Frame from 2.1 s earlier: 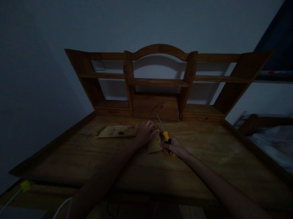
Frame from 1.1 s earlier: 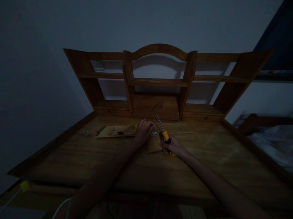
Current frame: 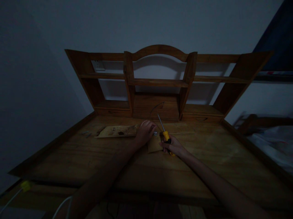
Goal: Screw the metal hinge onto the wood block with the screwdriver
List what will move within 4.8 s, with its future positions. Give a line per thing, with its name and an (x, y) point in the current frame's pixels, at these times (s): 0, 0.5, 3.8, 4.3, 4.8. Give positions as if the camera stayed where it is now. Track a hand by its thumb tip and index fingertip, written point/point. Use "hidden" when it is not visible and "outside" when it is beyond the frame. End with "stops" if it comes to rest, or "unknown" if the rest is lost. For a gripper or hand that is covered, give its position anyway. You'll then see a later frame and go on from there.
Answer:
yellow and black screwdriver: (166, 135) (166, 135) (130, 128) (93, 131) (134, 125)
small square wood block: (154, 144) (155, 144) (113, 138) (81, 141) (80, 140)
left hand: (156, 127)/(156, 128) (156, 128)/(158, 128) (78, 140)/(80, 139) (74, 141)/(77, 138) (74, 140)/(77, 139)
right hand: (159, 144)/(164, 140) (159, 145)/(163, 140) (129, 137)/(131, 136) (88, 142)/(91, 139) (131, 132)/(132, 128)

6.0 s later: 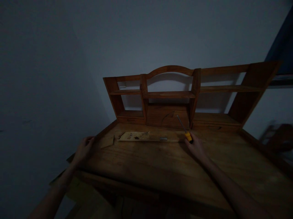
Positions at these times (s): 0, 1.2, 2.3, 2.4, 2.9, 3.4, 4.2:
left hand: (94, 140)/(94, 139) (159, 137)/(161, 138) (159, 139)/(160, 138) (159, 138)/(160, 138) (160, 139)/(162, 138) (160, 139)/(161, 139) (158, 137)/(161, 137)
right hand: (185, 138)/(186, 135) (182, 138)/(182, 138) stops

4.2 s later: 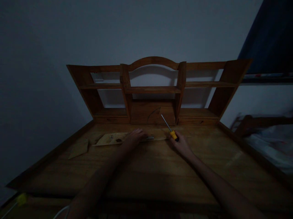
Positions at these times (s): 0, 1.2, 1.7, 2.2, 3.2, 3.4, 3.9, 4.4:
yellow and black screwdriver: (173, 134) (174, 131) (174, 131) (174, 131) (168, 131) (162, 122) (145, 116) (146, 118)
left hand: (144, 137)/(147, 136) (148, 139)/(149, 138) (150, 140)/(148, 138) (154, 139)/(149, 139) (145, 143)/(144, 130) (145, 143)/(144, 130) stops
right hand: (169, 136)/(170, 136) (173, 134)/(172, 132) (173, 134)/(172, 133) (173, 134)/(172, 133) (171, 136)/(170, 131) (163, 121)/(167, 117) (143, 110)/(149, 106) (144, 112)/(149, 107)

